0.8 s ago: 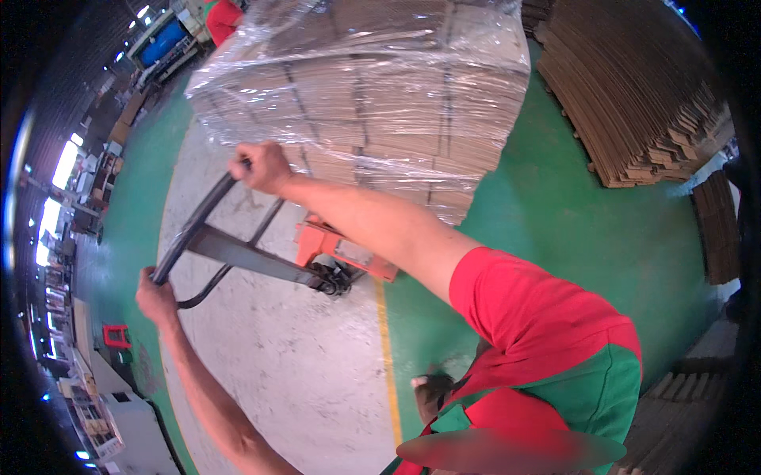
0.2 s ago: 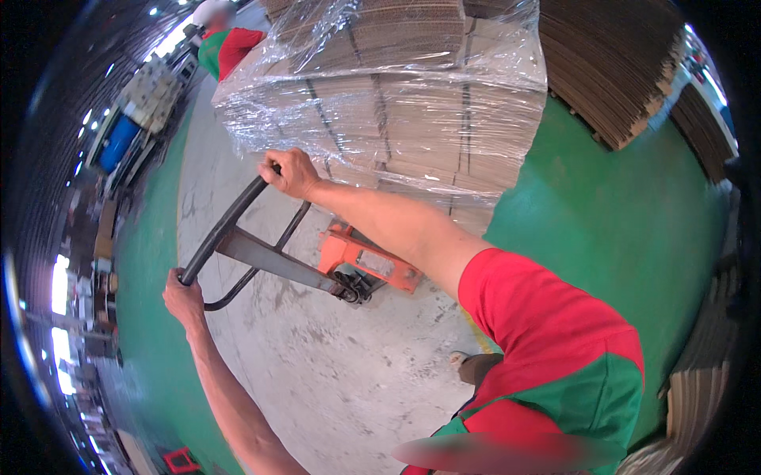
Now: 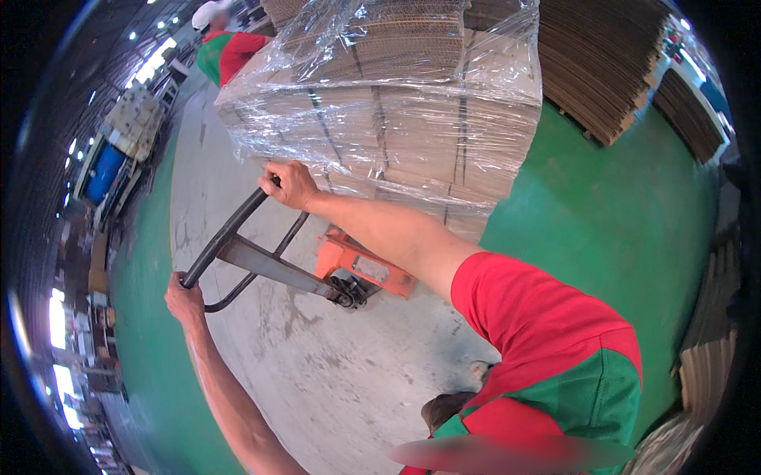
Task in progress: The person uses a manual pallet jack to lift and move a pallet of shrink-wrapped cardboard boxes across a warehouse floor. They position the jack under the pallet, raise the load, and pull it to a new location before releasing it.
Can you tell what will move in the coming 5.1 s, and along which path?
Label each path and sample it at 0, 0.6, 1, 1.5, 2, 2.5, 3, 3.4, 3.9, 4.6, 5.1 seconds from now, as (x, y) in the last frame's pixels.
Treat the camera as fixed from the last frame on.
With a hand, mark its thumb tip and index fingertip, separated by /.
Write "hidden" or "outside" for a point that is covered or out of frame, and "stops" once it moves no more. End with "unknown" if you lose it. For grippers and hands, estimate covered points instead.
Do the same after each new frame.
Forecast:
orange manual pallet jack: (334, 261) (303, 202) (301, 196) (298, 188) (296, 180) (290, 166) (291, 162) (330, 186) (345, 206) (340, 203) (337, 202)
pallet of shrink-wrapped cardboard boxes: (390, 109) (369, 112) (358, 129) (321, 140) (310, 134) (306, 119) (310, 111) (361, 140) (381, 168) (504, 121) (504, 121)
left hand: (191, 280)/(185, 275) (209, 175)/(207, 168) (229, 157)/(230, 150) (266, 131)/(268, 124) (289, 126)/(292, 120) (305, 120)/(308, 115) (308, 119)/(310, 113) (307, 108)/(309, 103) (294, 127)/(300, 118) (296, 133)/(305, 125) (293, 137)/(298, 133)
right hand: (260, 182)/(273, 181) (275, 136)/(287, 136) (275, 149)/(287, 151) (286, 157)/(293, 160) (301, 161)/(306, 166) (294, 169)/(300, 171) (297, 172)/(303, 177) (298, 188)/(309, 192) (274, 301)/(272, 306) (289, 285)/(289, 286) (291, 287)/(290, 287)

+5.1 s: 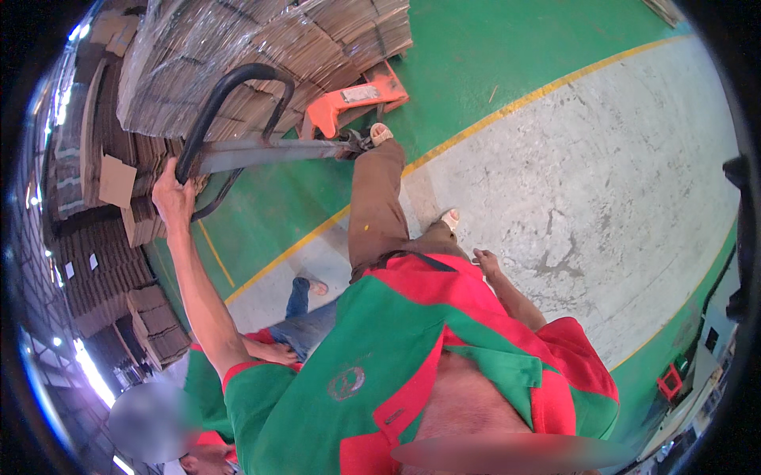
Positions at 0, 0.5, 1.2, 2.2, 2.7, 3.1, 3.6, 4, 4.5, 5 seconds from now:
orange manual pallet jack: (326, 119) (321, 107) (322, 100) (374, 23) hidden hidden hidden hidden hidden hidden
left hand: (184, 180)/(177, 160) (186, 189)/(180, 167) (187, 186)/(183, 160) (456, 14)/(455, 2) outside outside outside unknown
right hand: (474, 248)/(473, 253) (451, 228)/(455, 232) (445, 212)/(451, 218) (500, 116)/(499, 122) outside outside unknown

